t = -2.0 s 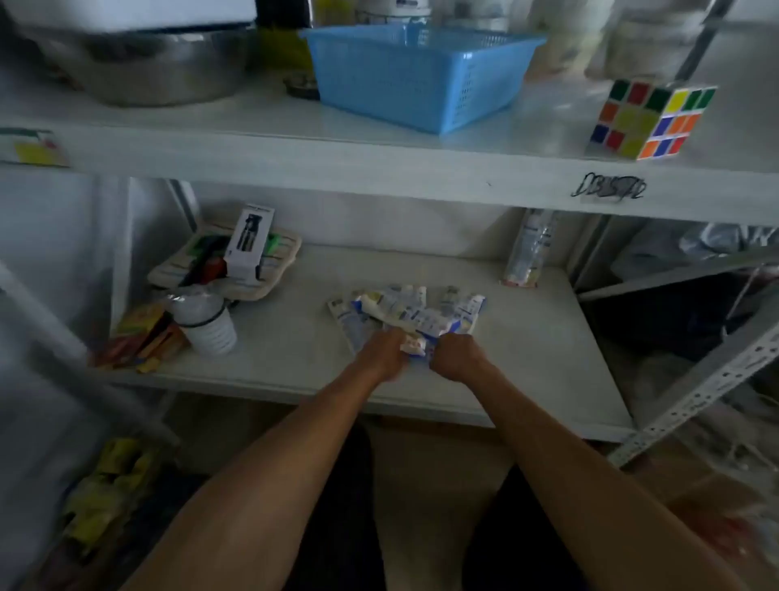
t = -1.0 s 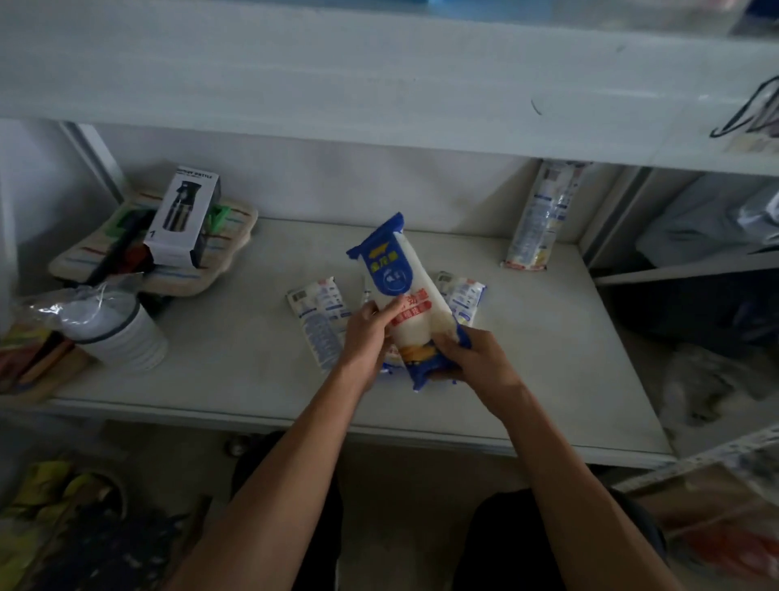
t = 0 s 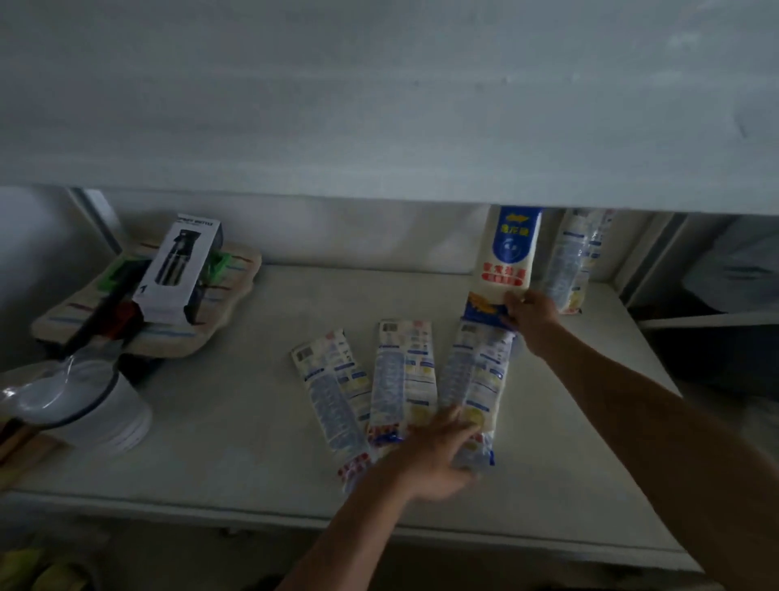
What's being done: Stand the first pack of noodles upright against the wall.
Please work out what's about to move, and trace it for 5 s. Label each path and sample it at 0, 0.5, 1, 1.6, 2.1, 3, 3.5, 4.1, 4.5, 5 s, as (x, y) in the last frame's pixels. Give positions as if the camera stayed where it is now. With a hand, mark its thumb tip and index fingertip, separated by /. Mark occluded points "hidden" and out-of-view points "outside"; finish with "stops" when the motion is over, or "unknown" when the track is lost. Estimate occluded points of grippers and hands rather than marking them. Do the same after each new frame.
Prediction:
left hand: (476, 471)/(479, 415) (473, 470)/(489, 426) (478, 473)/(495, 433) (474, 471)/(493, 433) (474, 475)/(494, 433) (475, 475)/(494, 433) (478, 471)/(499, 433) (481, 471)/(500, 431) (482, 471)/(503, 430) (468, 449)/(473, 394)
right hand: (506, 301)/(508, 301) (495, 320)/(493, 319) (481, 327)/(485, 324) (477, 300)/(485, 274) (489, 306)/(480, 275) (497, 289)/(509, 267) (473, 316)/(481, 285) (472, 305)/(472, 281) (476, 309)/(471, 288) (479, 361)/(473, 336)

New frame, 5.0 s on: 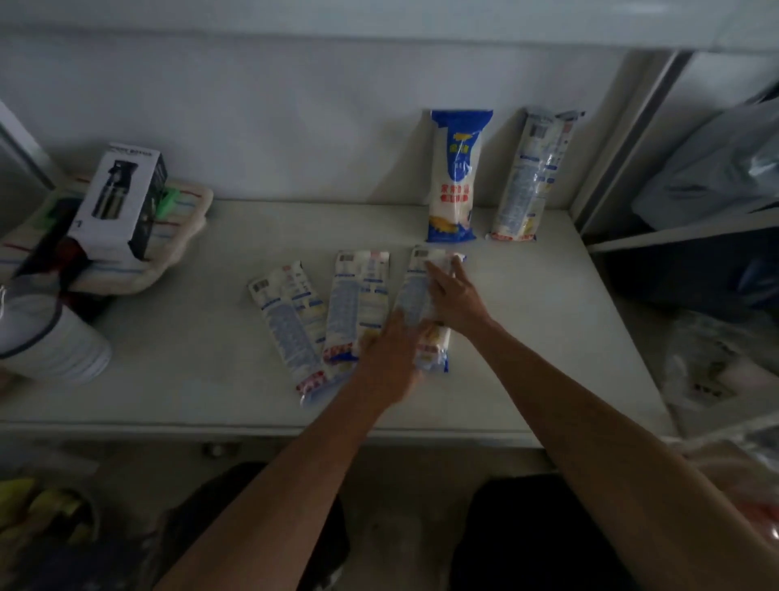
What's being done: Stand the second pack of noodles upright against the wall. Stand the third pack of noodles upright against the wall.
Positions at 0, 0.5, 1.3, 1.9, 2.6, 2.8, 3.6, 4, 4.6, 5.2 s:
blue and white noodle pack: (424, 301) (432, 289) (417, 213) (385, 176) (380, 180) (381, 178) (387, 168) stops
blue and white noodle pack: (357, 303) (357, 303) (357, 303) (357, 303) (357, 303) (357, 303) (357, 303) (352, 302) (366, 273) (322, 216)
left hand: (418, 361)/(424, 313) (417, 316)/(427, 322) (400, 272)/(399, 257) (384, 246)/(368, 225) (378, 278)/(377, 253) (382, 276)/(379, 257) (368, 275)/(375, 264) (361, 287)/(336, 285) (361, 259)/(368, 266) (332, 264)/(325, 251)
right hand: (433, 284)/(428, 262) (460, 325)/(450, 277) (411, 256)/(413, 239) (394, 242)/(400, 230) (368, 262)/(374, 237) (365, 264)/(374, 239) (375, 242)/(380, 225) (364, 266)/(366, 244) (377, 301)/(392, 271) (349, 291)/(358, 278)

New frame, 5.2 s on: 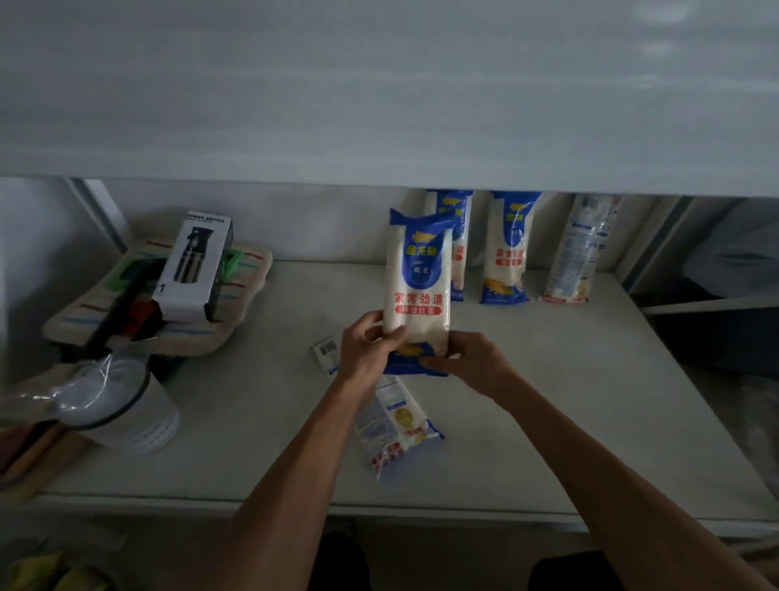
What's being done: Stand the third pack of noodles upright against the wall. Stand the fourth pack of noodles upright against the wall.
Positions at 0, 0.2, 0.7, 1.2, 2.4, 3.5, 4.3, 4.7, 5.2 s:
blue and white noodle pack: (419, 290) (391, 278) (368, 251) (382, 243) stops
blue and white noodle pack: (382, 408) (382, 408) (382, 408) (382, 408) (363, 378) (400, 321) (291, 256) (299, 249) (298, 246)
left hand: (408, 332)/(399, 318) (380, 322)/(371, 304) (371, 368)/(352, 319) (386, 365)/(372, 328) (354, 344)/(324, 352) (407, 335)/(396, 330) (293, 352)/(258, 335) (308, 361)/(287, 327) (300, 334)/(279, 316)
right hand: (423, 359)/(427, 344) (402, 340)/(404, 334) (377, 295)/(381, 290) (382, 292)/(394, 271) (381, 339)/(376, 315) (411, 319)/(410, 305) (302, 308)/(309, 305) (326, 287)/(327, 290) (299, 321)/(295, 309)

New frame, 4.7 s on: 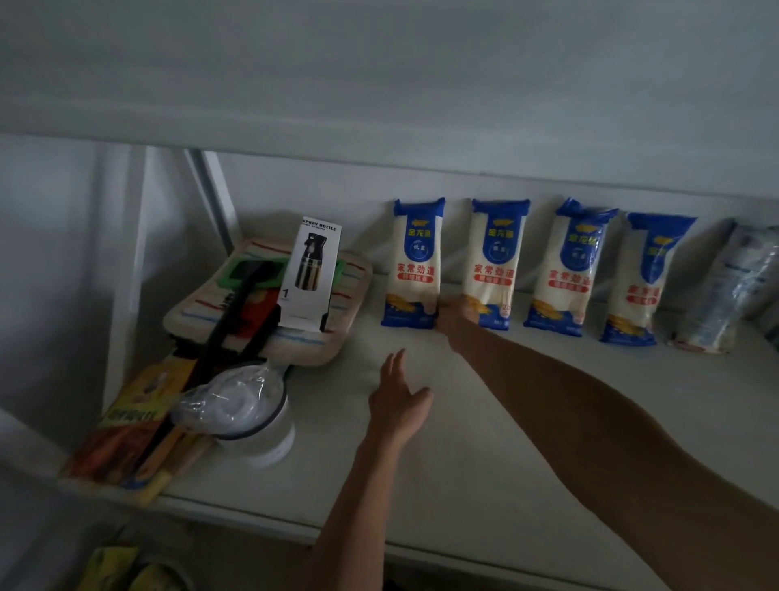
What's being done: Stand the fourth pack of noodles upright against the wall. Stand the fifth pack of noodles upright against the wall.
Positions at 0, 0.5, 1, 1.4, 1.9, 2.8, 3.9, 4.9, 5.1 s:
blue and white noodle pack: (728, 289) (728, 289) (728, 289) (728, 289) (716, 310) (753, 373) outside (720, 313) (721, 306)
left hand: (428, 386)/(402, 345) (425, 355)/(398, 333) (439, 370)/(417, 339) (592, 387)/(575, 349) (730, 363)/(705, 335) (750, 411)/(735, 356) outside (753, 480)/(721, 411) (740, 476)/(715, 409)
right hand: (435, 306)/(436, 309) (404, 339)/(399, 325) (442, 352)/(433, 322) (653, 389)/(639, 370) (696, 341)/(693, 323) outside outside (742, 346)/(739, 347) (749, 348)/(756, 343)

